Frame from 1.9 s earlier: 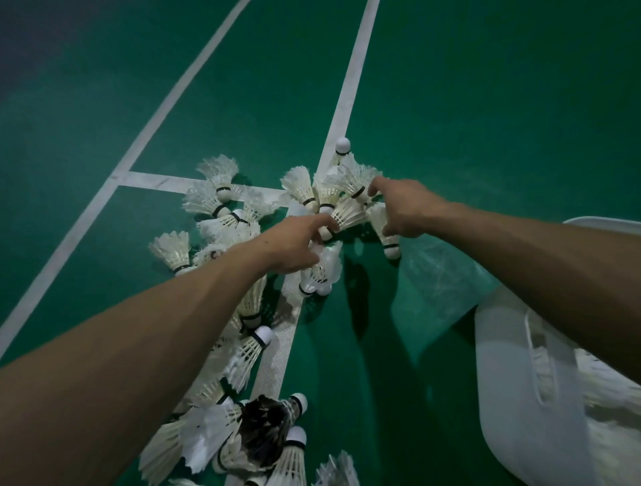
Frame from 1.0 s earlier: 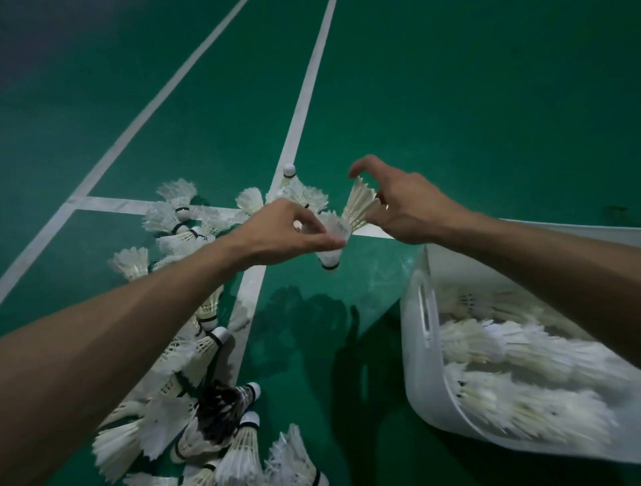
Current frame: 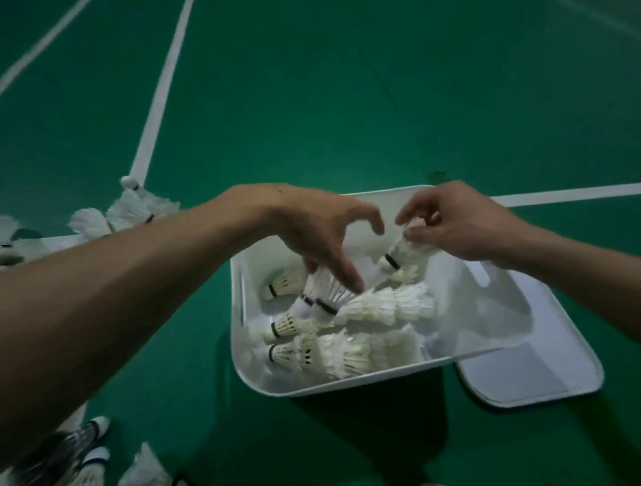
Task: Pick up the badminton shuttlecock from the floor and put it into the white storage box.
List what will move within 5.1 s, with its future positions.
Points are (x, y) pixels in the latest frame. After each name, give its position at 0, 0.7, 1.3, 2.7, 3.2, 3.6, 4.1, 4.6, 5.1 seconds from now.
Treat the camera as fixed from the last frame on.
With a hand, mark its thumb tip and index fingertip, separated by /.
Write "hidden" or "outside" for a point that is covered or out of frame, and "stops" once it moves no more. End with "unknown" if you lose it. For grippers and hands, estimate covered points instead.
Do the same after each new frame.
cream feather shuttlecock: (403, 253) (423, 297) (421, 302) (400, 297) hidden hidden hidden hidden hidden
white shuttlecock: (338, 291) (370, 353) (361, 351) (336, 299) (334, 278) (328, 271) (338, 262) (315, 283) (278, 296)
white feather shuttlecock: (314, 291) (340, 344) (331, 343) hidden (319, 285) (307, 277) (308, 255) (307, 223) (301, 218)
left hand: (364, 285)/(384, 226) (389, 367)/(422, 329) (383, 358)/(414, 323) (337, 297)/(358, 275) (346, 272)/(341, 246) (325, 283)/(327, 241) (315, 274)/(316, 232) (288, 223)/(302, 203) (279, 220)/(295, 202)
right hand: (397, 233)/(391, 223) (427, 297)/(418, 279) (427, 305)/(418, 281) (413, 314)/(421, 297) (324, 284)/(328, 244) (325, 287)/(308, 236) (330, 271)/(337, 263) (316, 287)/(324, 266) (285, 306)/(292, 286)

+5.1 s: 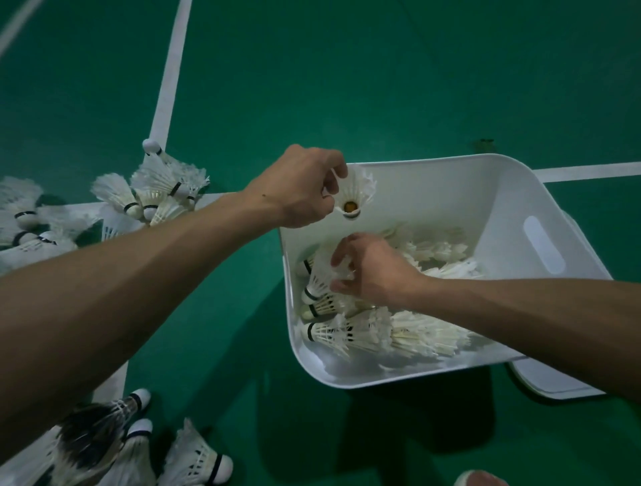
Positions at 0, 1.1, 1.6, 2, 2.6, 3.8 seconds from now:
white feather shuttlecock: (353, 190) (349, 213) (348, 241) (335, 254) (330, 266) hidden
left hand: (328, 191)/(344, 172) (331, 204)/(349, 187) (337, 217)/(354, 207) (333, 213)/(341, 200) (342, 229)/(334, 190) (142, 216)/(120, 176)
right hand: (328, 285)/(334, 264) (349, 266)/(371, 260) (358, 243)/(358, 226) (346, 259)/(355, 255) (351, 260)/(359, 242) (166, 196)/(169, 161)

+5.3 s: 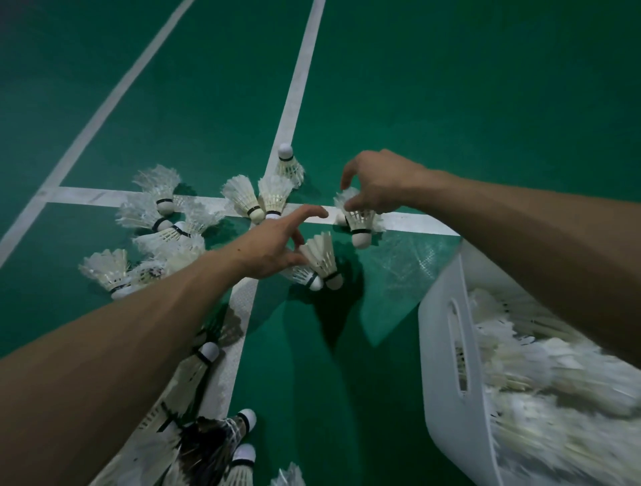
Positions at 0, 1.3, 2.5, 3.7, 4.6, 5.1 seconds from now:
white feather shuttlecock: (360, 220) (628, 289) (494, 327) (501, 324) stops
white shuttlecock: (302, 275) (575, 280) (569, 284) (609, 305) (569, 323) (547, 328)
cream feather shuttlecock: (322, 259) (571, 206) (574, 219) (590, 243) (570, 248) (581, 252)
frayed white shuttlecock: (375, 220) hidden hidden (361, 208) stops
left hand: (310, 260)/(329, 211) (553, 255)/(582, 155) (547, 265)/(579, 177) (570, 274)/(587, 213) (566, 260)/(579, 216) (572, 265)/(597, 207)
right hand: (341, 204)/(341, 185) outside (505, 355)/(512, 330) (620, 284)/(608, 283) (537, 341)/(534, 289) (521, 341)/(529, 288)

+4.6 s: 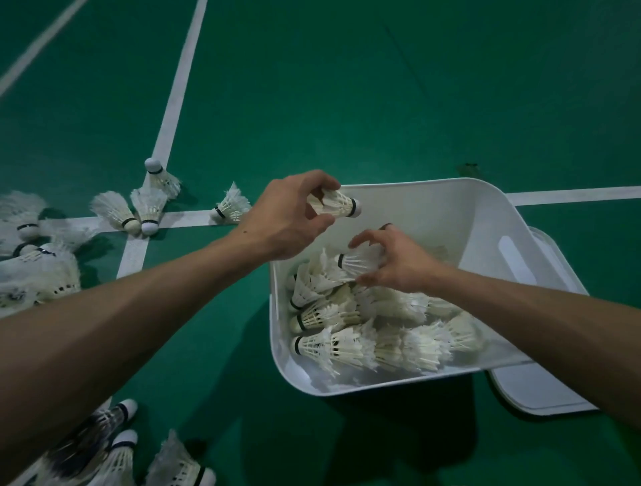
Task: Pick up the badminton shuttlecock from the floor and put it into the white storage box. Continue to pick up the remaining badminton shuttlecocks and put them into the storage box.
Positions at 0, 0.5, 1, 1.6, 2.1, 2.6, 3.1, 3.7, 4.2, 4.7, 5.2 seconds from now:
white shuttlecock: (361, 261) (350, 268) (352, 271) (352, 271) (352, 271) (352, 271) (352, 271) hidden hidden hidden hidden
cream feather shuttlecock: (335, 204) (340, 206) (362, 228) (402, 246) (379, 259) (368, 268) (362, 270) hidden hidden hidden hidden
left hand: (334, 213)/(340, 183) (338, 216)/(345, 174) (359, 212)/(371, 207) (347, 284)/(362, 233) (342, 283)/(370, 244) (341, 280)/(364, 241) (346, 256)/(355, 210) (188, 197)/(178, 165) (145, 203)/(134, 177) (159, 207)/(151, 160) (173, 198)/(161, 145)
right hand: (352, 281)/(348, 244) (341, 283)/(348, 245) (366, 265)/(379, 212) (393, 243)/(402, 233) (375, 265)/(379, 267) (374, 267)/(377, 268) (367, 252)/(377, 226) (248, 177)/(260, 147) (206, 202)/(209, 171) (226, 209)/(215, 187) (228, 210)/(215, 189)

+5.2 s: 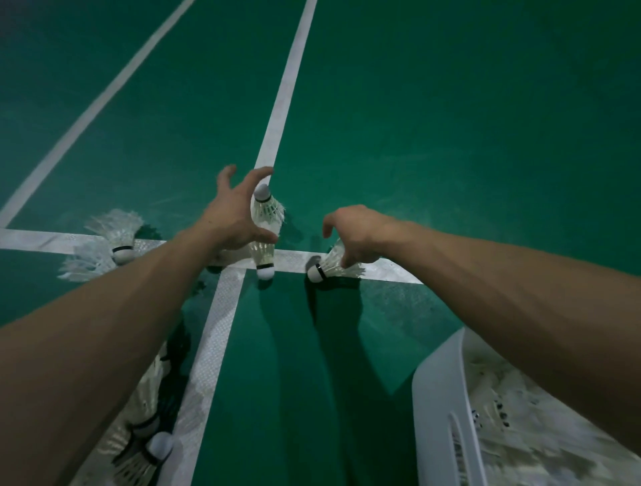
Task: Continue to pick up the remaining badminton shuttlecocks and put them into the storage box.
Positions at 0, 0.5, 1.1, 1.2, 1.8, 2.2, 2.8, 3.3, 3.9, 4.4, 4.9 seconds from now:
frayed white shuttlecock: (335, 264) (337, 262) (373, 227) (393, 229) outside outside (604, 420) (595, 416) hidden hidden hidden
white-corked feather shuttlecock: (266, 205) (273, 216) (313, 210) (330, 201) outside outside outside outside outside outside outside
white-corked feather shuttlecock: (263, 256) (261, 258) (298, 279) (313, 283) outside outside outside outside outside outside outside
left hand: (277, 238)/(272, 170) (278, 240)/(266, 208) (318, 252)/(304, 205) (334, 249)/(322, 195) outside outside outside outside outside outside outside
right hand: (341, 262)/(326, 229) (343, 263)/(330, 238) (384, 246)/(374, 205) (403, 254)/(396, 204) outside outside (639, 459)/(616, 378) (636, 459)/(612, 374) outside outside outside

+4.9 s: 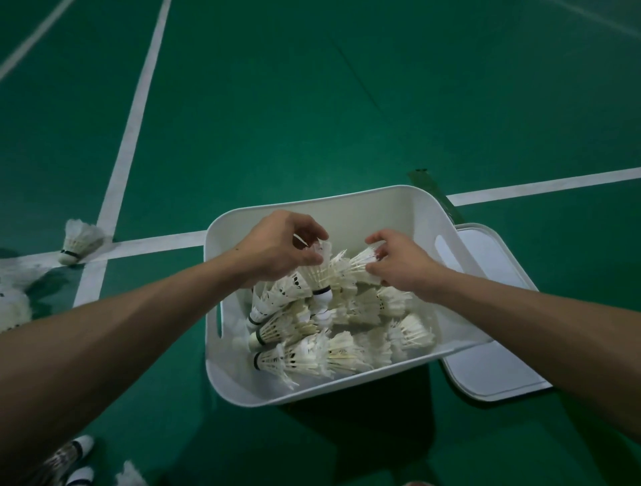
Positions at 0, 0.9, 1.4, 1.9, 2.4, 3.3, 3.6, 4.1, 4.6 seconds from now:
white-corked feather shuttlecock: (319, 273) (382, 259) (397, 251) (376, 255) (369, 265) (354, 274) hidden hidden hidden
left hand: (324, 260)/(330, 236) (387, 251)/(390, 232) (322, 300)/(374, 256) (321, 280)/(353, 240) (287, 288)/(360, 257) (300, 247)/(308, 213) (218, 216)/(212, 189) (98, 268)/(90, 241) (29, 282)/(16, 252)
right hand: (366, 265)/(365, 241) (370, 271)/(372, 219) (394, 256)/(382, 224) (362, 254)/(378, 234) (369, 262)/(377, 250) (336, 245)/(340, 222) (255, 230)/(260, 202) (126, 242)/(128, 220) (76, 253)/(77, 215)

